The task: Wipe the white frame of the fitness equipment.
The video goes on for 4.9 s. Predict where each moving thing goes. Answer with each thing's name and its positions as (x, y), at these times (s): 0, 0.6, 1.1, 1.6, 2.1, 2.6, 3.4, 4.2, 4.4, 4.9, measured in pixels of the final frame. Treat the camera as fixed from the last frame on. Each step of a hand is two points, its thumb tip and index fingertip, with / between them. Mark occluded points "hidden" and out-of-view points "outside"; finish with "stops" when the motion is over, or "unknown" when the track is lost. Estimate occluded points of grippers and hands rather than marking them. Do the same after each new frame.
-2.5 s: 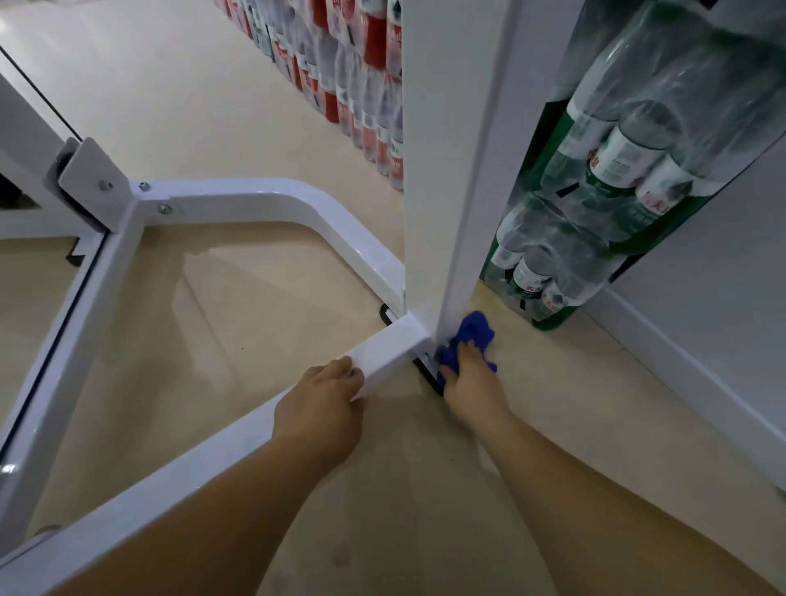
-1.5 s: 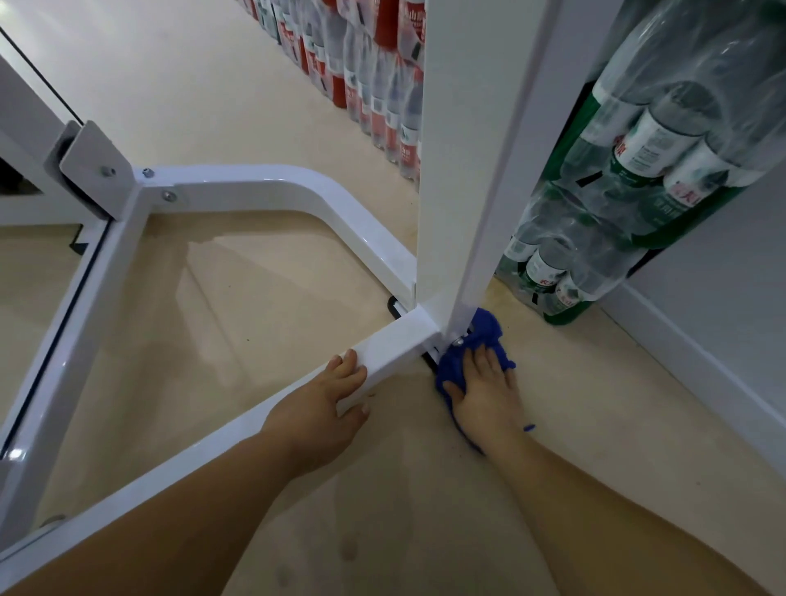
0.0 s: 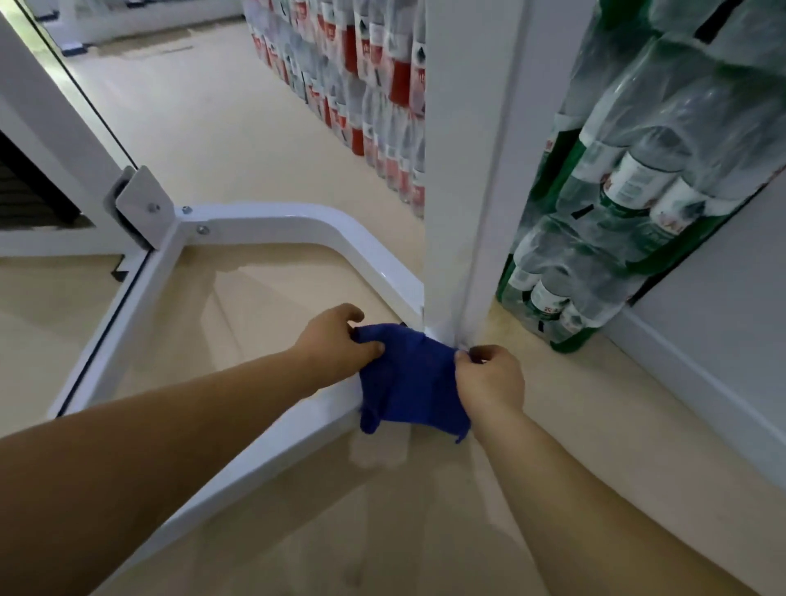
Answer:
blue cleaning cloth: (411, 379) (416, 360) (406, 364) (405, 366) (408, 363) (409, 364) (328, 416) (397, 369) (398, 367) (370, 387)
left hand: (377, 345)/(365, 320) (325, 418)/(327, 375) (298, 429)/(306, 385) (301, 428)/(308, 382) (297, 443)/(314, 415) (288, 439)/(309, 401) (260, 438)/(258, 401) (284, 434)/(280, 395) (282, 438)/(281, 399) (278, 443)/(282, 404)
right hand: (464, 349)/(466, 351) (385, 355)/(395, 326) (383, 365)/(397, 332) (374, 364)/(387, 331) (385, 365)/(398, 330) (382, 365)/(397, 332) (275, 445)/(288, 399) (379, 374)/(400, 339) (379, 367)/(404, 337) (343, 392)/(366, 357)

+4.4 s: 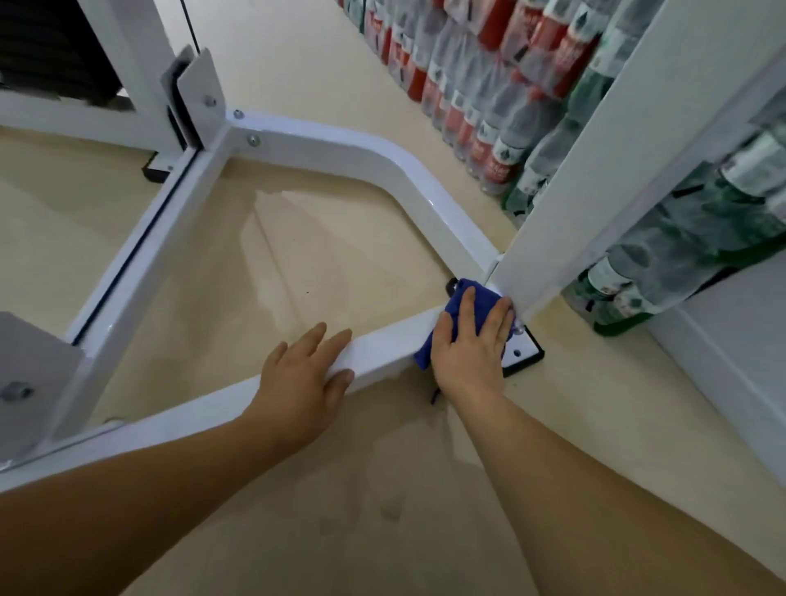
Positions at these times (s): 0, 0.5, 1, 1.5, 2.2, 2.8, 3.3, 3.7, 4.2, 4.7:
blue cleaning cloth: (464, 317) (434, 332) (432, 333) (481, 320) (352, 372) (333, 394) (369, 384) (316, 398) (265, 420) (300, 412)
left hand: (346, 366)/(342, 329) (340, 370)/(345, 333) (340, 376)/(344, 338) (339, 373)/(345, 333) (240, 404)/(255, 357) (324, 409)/(322, 348) (354, 387)/(361, 338) (300, 408)/(293, 348) (241, 437)/(245, 379) (288, 414)/(288, 350)
right hand: (448, 313)/(473, 288) (406, 332)/(432, 301) (397, 331)/(416, 301) (438, 303)/(440, 281) (290, 385)/(312, 344) (385, 343)/(382, 325) (396, 357)/(392, 330) (393, 355)/(390, 326) (355, 366)/(358, 346) (338, 362)/(349, 345)

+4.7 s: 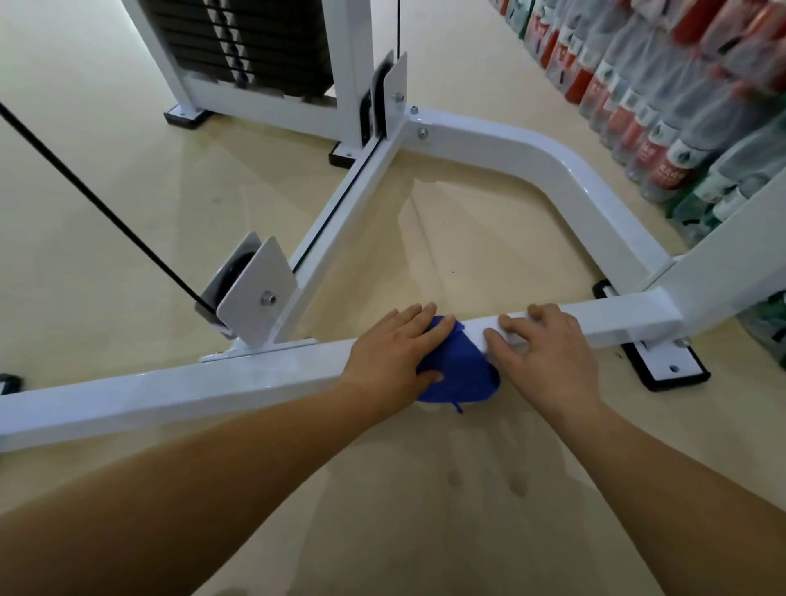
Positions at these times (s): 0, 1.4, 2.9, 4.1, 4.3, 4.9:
blue cleaning cloth: (454, 366) (356, 380) (244, 395) (86, 418) (37, 428) (7, 446)
left hand: (443, 366)/(452, 310) (325, 388)/(344, 329) (239, 401)/(238, 360) (80, 432)/(66, 389) (20, 455)/(12, 397) outside
right hand: (496, 329)/(503, 318) (426, 358)/(453, 345) (306, 367)/(342, 365) (115, 400)/(132, 395) (112, 411)/(134, 392) (92, 408)/(132, 407)

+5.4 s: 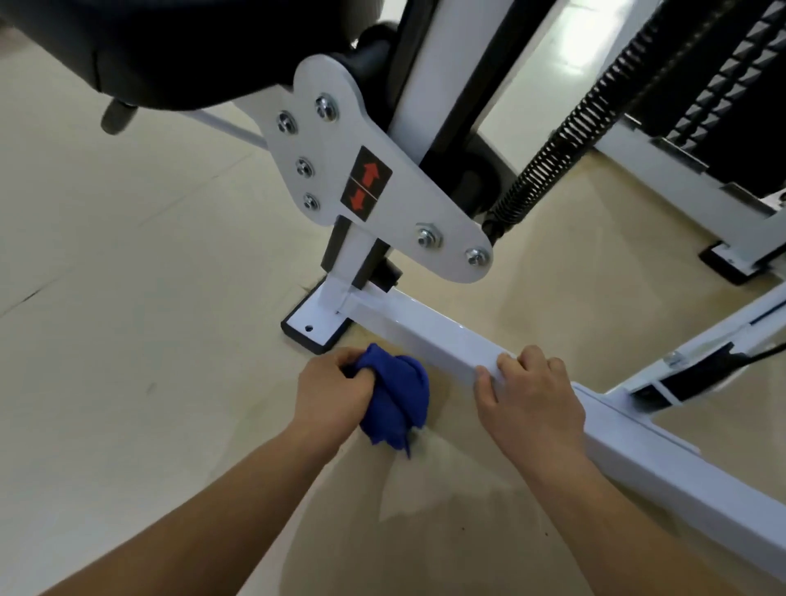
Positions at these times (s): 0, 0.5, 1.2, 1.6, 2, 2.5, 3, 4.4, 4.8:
blue cleaning cloth: (392, 393) (398, 339) (417, 355) (446, 371) (398, 341) (435, 371) (564, 444) (651, 380) (670, 382)
left hand: (370, 364)/(382, 361) (387, 309)/(380, 308) (404, 340)/(379, 311) (428, 349)/(403, 325) (401, 325)/(359, 298) (419, 348)/(388, 323) (553, 406)/(531, 406) (649, 366)/(688, 355) (665, 360)/(712, 350)
right hand: (487, 375)/(507, 391) (488, 367)/(507, 392) (493, 369)/(504, 381) (491, 362)/(504, 383) (491, 364)/(503, 381) (556, 422)/(550, 410) (698, 502)/(688, 497) (721, 381)/(738, 350) (730, 386)/(744, 343)

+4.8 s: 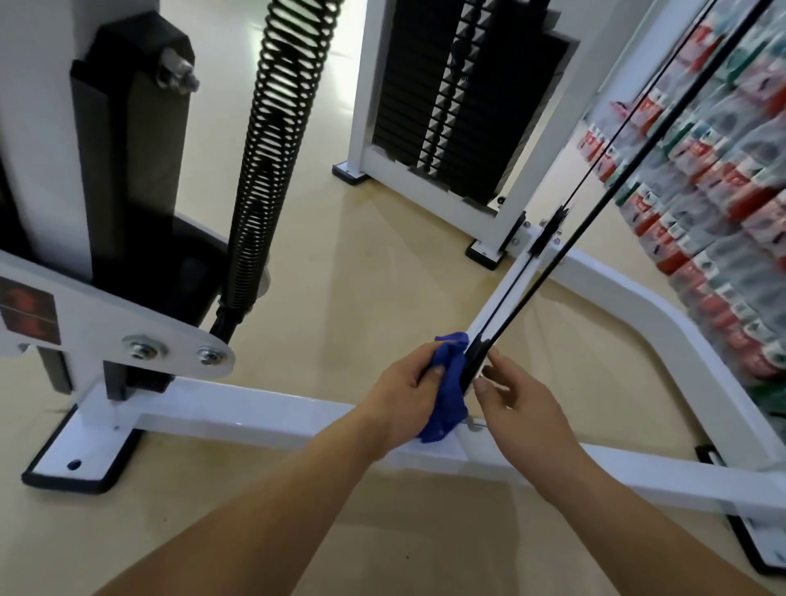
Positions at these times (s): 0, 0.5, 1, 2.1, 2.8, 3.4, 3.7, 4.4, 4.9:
blue cleaning cloth: (446, 386) (485, 467) (484, 390) (478, 398) (482, 380) (446, 469) (367, 516) (156, 416) (223, 422)
left hand: (438, 369)/(464, 349) (462, 423)/(482, 410) (406, 417)/(402, 411) (403, 435)/(400, 411) (403, 437)/(401, 412) (427, 483)/(418, 412) (364, 517)/(367, 468) (160, 425)/(162, 413) (215, 424)/(197, 419)
right hand: (480, 376)/(479, 339) (502, 421)/(499, 423) (500, 358)/(481, 365) (477, 384)/(478, 360) (502, 342)/(502, 326) (452, 422)/(457, 421) (362, 453)/(358, 474) (308, 418)/(302, 406) (295, 435)/(305, 424)

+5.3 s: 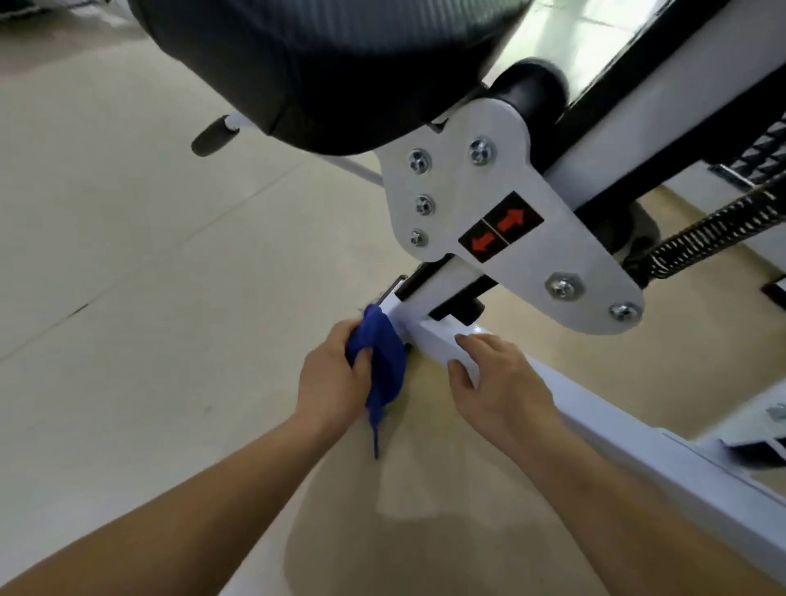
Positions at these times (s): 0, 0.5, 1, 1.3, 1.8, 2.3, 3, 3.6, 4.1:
blue cleaning cloth: (379, 356) (366, 335) (444, 352) (527, 392) (502, 410) (461, 296) (434, 319) (536, 252) (483, 247)
left hand: (360, 349)/(368, 328) (365, 356)/(370, 333) (434, 361)/(429, 336) (544, 419)/(528, 379) (487, 406)/(510, 395) (459, 296)/(474, 310) (422, 320)/(431, 339) (535, 269)/(518, 206) (478, 254)/(492, 227)
right hand: (455, 356)/(460, 328) (453, 362)/(450, 345) (541, 381)/(524, 356) (569, 436)/(548, 407) (563, 412)/(554, 380) (616, 280)/(678, 246) (611, 284)/(647, 258) (667, 241)/(705, 227) (642, 250)/(690, 239)

